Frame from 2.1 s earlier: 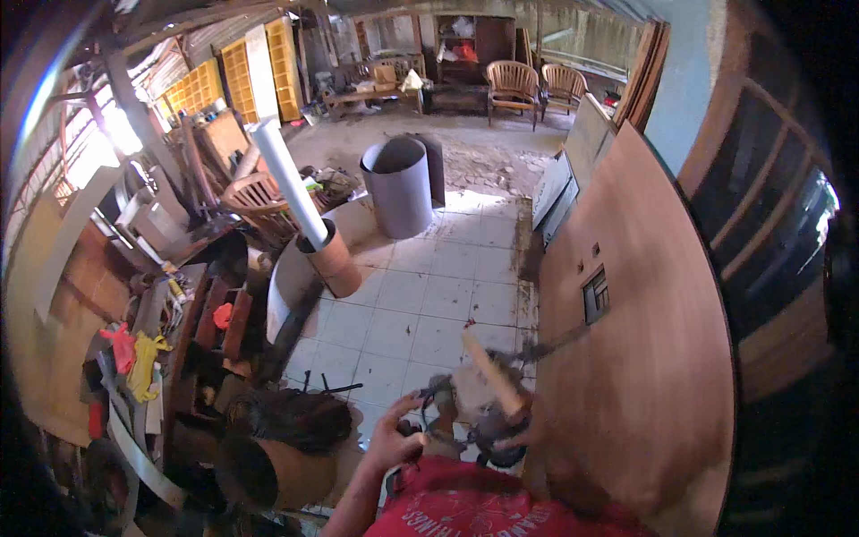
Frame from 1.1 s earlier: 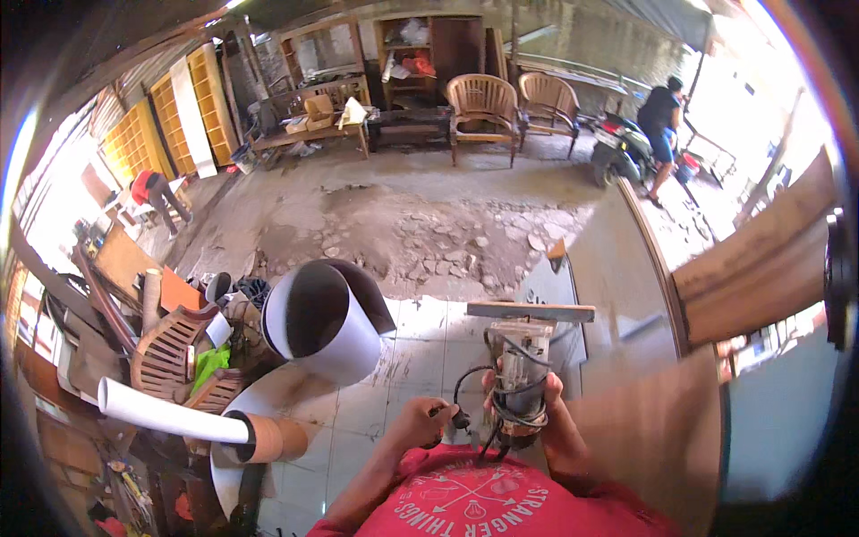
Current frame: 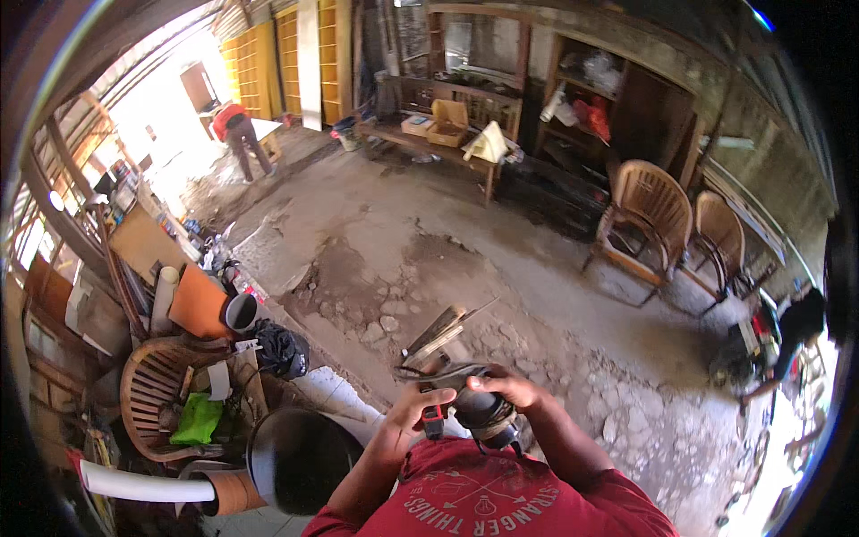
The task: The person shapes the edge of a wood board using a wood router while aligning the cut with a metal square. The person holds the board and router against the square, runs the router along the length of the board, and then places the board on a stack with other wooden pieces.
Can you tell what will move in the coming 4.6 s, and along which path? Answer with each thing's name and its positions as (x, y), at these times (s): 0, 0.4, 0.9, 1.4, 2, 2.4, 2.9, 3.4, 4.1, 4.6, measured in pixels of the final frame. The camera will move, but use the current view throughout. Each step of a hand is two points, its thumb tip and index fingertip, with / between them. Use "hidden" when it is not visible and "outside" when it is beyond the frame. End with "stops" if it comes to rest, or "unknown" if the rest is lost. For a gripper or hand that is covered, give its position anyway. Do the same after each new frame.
corded wood trim router: (475, 396) (405, 292) (322, 212) (260, 188) (237, 174) (201, 180) (185, 164) (183, 160) (167, 167) (159, 168)
red and black tape measure: (432, 420) (365, 307) (327, 234) (264, 195) (236, 178) (205, 180) (186, 166) (182, 162) (168, 168) (160, 168)
left hand: (448, 401)/(459, 378) (381, 290)/(398, 289) (310, 224)/(320, 221) (247, 197)/(254, 192) (224, 179)/(228, 179) (195, 182)/(198, 182) (177, 168)/(181, 167) (176, 163)/(179, 164) (162, 170)/(165, 169) (156, 169)/(158, 170)
right hand: (471, 385)/(453, 381) (388, 272)/(396, 286) (329, 196)/(330, 199) (297, 165)/(296, 162) (243, 129)/(242, 129) (230, 130)/(229, 131) (209, 159)/(208, 159) (185, 159)/(181, 164) (181, 159)/(182, 160) (161, 159)/(160, 159)

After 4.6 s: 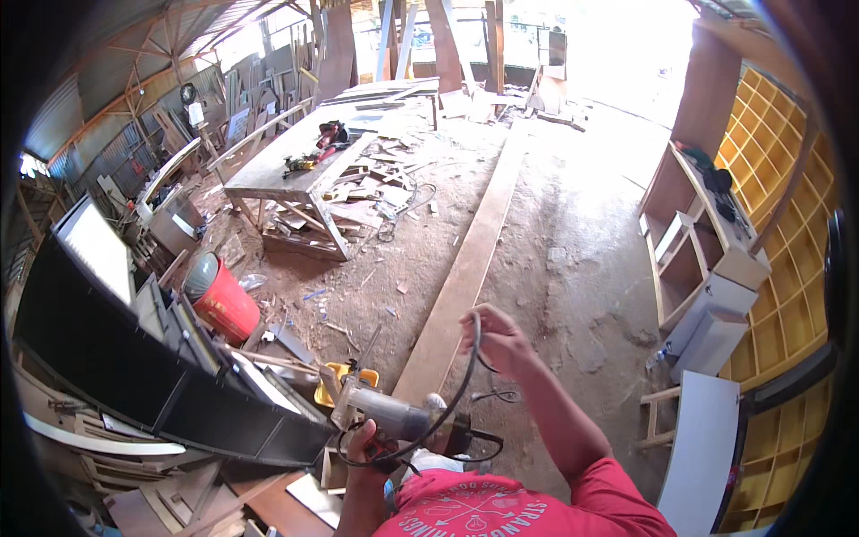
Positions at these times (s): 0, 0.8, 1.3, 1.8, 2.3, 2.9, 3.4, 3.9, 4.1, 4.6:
corded wood trim router: (392, 416) (433, 144) (451, 109) (475, 74) (447, 67) (398, 81) (372, 105) (372, 112) stops
red and black tape measure: (381, 456) (419, 169) (442, 132) (415, 130) hidden hidden (418, 113) (415, 105) stops
left hand: (364, 421)/(382, 407) (407, 152)/(421, 150) (434, 120)/(442, 124) (413, 124)/(424, 129) (432, 124)/(433, 129) (420, 135)/(421, 144) (409, 113)/(415, 116) (406, 106)/(412, 107) stops
right hand: (472, 339)/(465, 330) (481, 137)/(476, 138) (458, 126)/(459, 121) (476, 88)/(475, 90) (449, 76)/(449, 78) (400, 87)/(398, 90) (375, 111)/(373, 115) (372, 117)/(371, 123) stops

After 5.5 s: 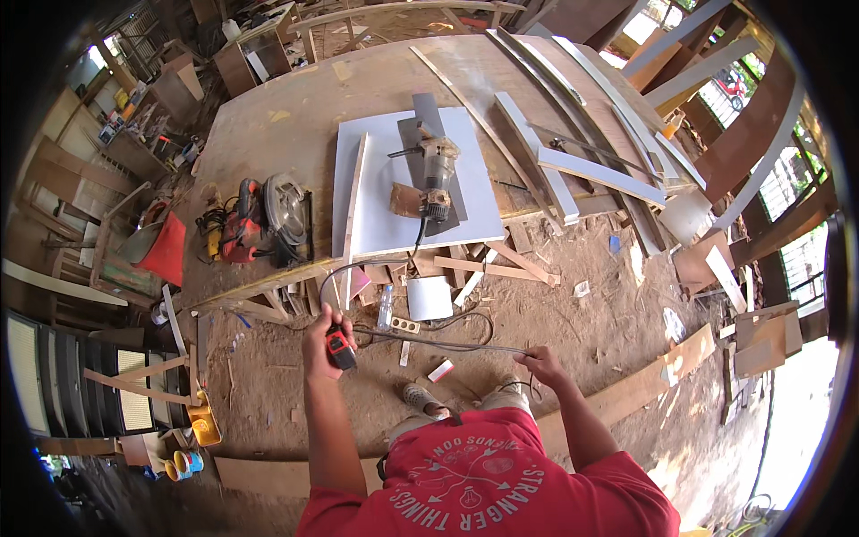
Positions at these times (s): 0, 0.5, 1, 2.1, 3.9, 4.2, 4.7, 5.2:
red and black tape measure: (340, 350) (546, 406) hidden hidden hidden hidden hidden (325, 322)
left hand: (325, 306)/(340, 322) (532, 377)/(527, 373) (553, 374)/(546, 368) (509, 406)/(504, 402) (405, 374)/(403, 378) (408, 366)/(409, 366) (405, 368)/(408, 372) (320, 300)/(320, 309)
right hand: (512, 358)/(522, 369) (536, 328)/(538, 341) (563, 296)/(570, 318) (452, 386)/(457, 393) (409, 321)/(418, 317) (415, 321)/(421, 313) (469, 333)/(471, 324) (453, 203)/(460, 210)

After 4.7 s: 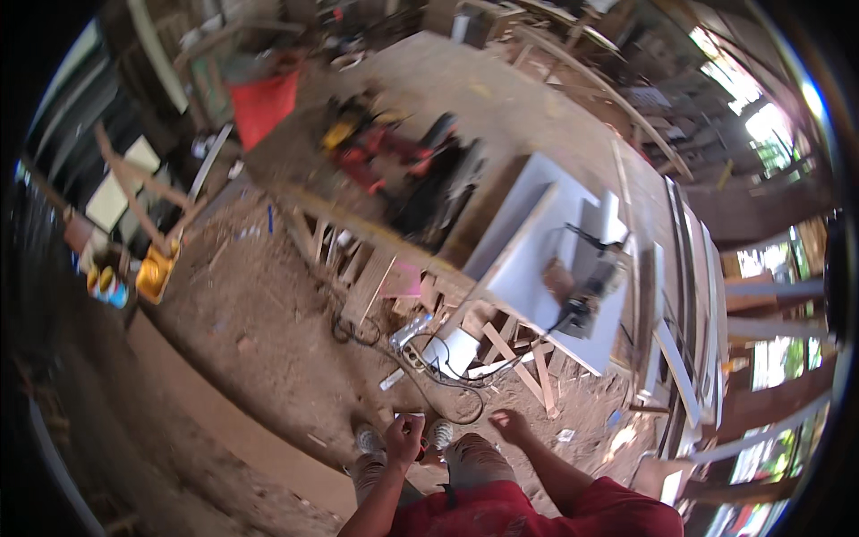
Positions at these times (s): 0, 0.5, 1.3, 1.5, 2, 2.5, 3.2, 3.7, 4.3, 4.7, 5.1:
corded wood trim router: (593, 289) (593, 289) (593, 289) (593, 289) (593, 289) (593, 289) (593, 289) (595, 284) (599, 335) (550, 283) (492, 344)
red and black tape measure: hidden (422, 353) hidden hidden hidden hidden (379, 135) stops
red and black circular saw: (436, 185) (436, 185) (438, 175) (440, 188) (464, 151) (477, 127) stops
red electric drill: (362, 161) (362, 161) (362, 161) (367, 156) (403, 119) (416, 102) stops
yellow angle grinder: (340, 132) (340, 132) (340, 132) (353, 127) (376, 108) (385, 90) stops
narrow wood board with grey laminate: (503, 258) (503, 258) (503, 258) (503, 258) (503, 258) (503, 258) (496, 250) (539, 236) (530, 232) stops
left hand: (423, 419)/(419, 423) (428, 307)/(416, 313) (366, 203)/(345, 140) (362, 201)/(345, 141) (395, 150)/(378, 115) (406, 142)/(395, 115) (476, 264)/(474, 251) (539, 290)/(543, 276) (600, 336)/(607, 301) (553, 299)/(558, 302) (515, 283)/(516, 326)
right hand: (489, 423)/(495, 416) (606, 324)/(601, 333) (419, 151)/(461, 138) (427, 154)/(472, 140) (463, 110)/(480, 101) (484, 192)/(503, 194) (452, 297)/(450, 302) (585, 282)/(600, 304) (577, 318)/(606, 344) (523, 301)/(584, 304) (449, 304)/(512, 365)

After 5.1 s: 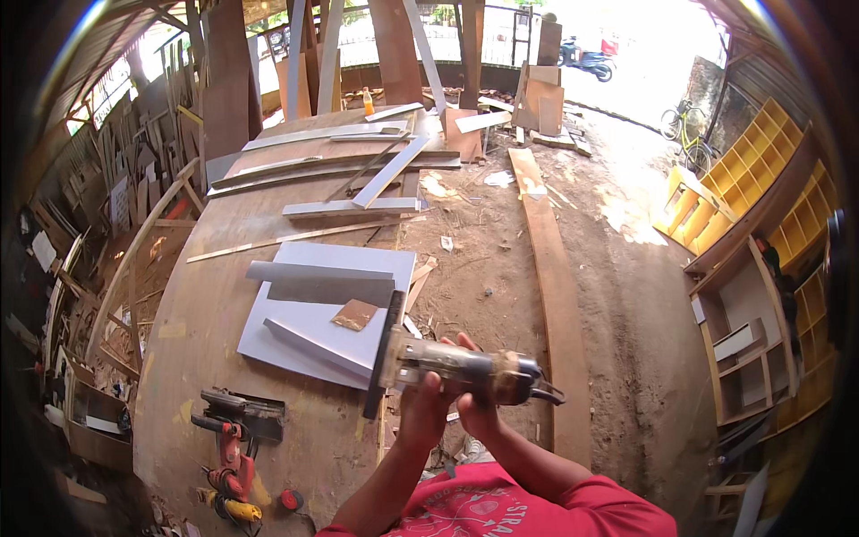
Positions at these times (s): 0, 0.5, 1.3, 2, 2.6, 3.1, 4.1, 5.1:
corded wood trim router: (459, 369) (545, 345) (554, 381) (557, 384) (572, 376) (554, 384) (529, 378) (480, 372)
narrow wood board with grey laminate: (326, 352) (326, 352) (326, 352) (347, 366) (376, 366) (376, 366) (361, 322) (401, 299)
grey laminate offcut sheets: (323, 283) (323, 283) (323, 283) (323, 283) (323, 283) (317, 290) (277, 291) (277, 291)
left hand: (424, 372)/(442, 359) (552, 383)/(534, 339) (351, 377)/(344, 374) (378, 394)/(395, 391) (404, 361)/(399, 364) (371, 312)/(380, 297) (371, 344)/(360, 343) (469, 356)/(481, 343)
right hand: (457, 404)/(461, 350) (518, 345)/(524, 317) (519, 394)/(536, 364) (527, 402)/(544, 371) (541, 398)/(558, 368) (520, 406)/(542, 372) (494, 395)/(516, 364) (469, 380)/(475, 365)

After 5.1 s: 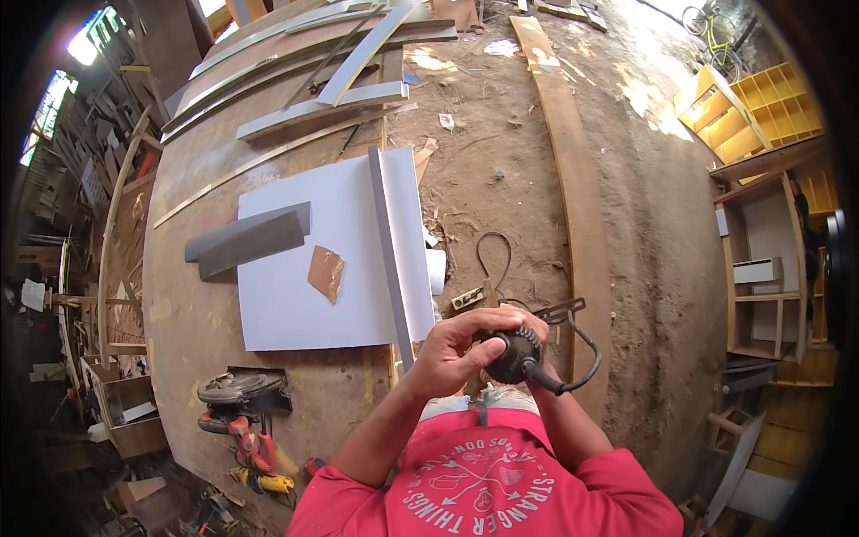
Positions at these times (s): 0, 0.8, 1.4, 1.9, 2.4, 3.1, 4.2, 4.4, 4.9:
corded wood trim router: (510, 349) (482, 390) (484, 388) (444, 404) (405, 423) (406, 420) (394, 326) (385, 342) (380, 399)
narrow wood board with grey laminate: (392, 262) (424, 257) (381, 268) (386, 274) (387, 279) (392, 271) (391, 270) stops
white laminated panel: (333, 252) (340, 252) (304, 259) (305, 267) stops
left hand: (497, 346)/(514, 320) (431, 239)/(408, 203) (388, 256)/(369, 220) (395, 245)/(376, 217) (387, 234)/(379, 211) stops
right hand: (493, 338)/(500, 317) (455, 390)/(472, 355) (454, 391)/(469, 355) (410, 401)/(423, 363) (380, 416)/(401, 386) (382, 406)/(401, 380) (381, 332)/(395, 311) (374, 351)/(391, 325) (379, 384)/(392, 362)

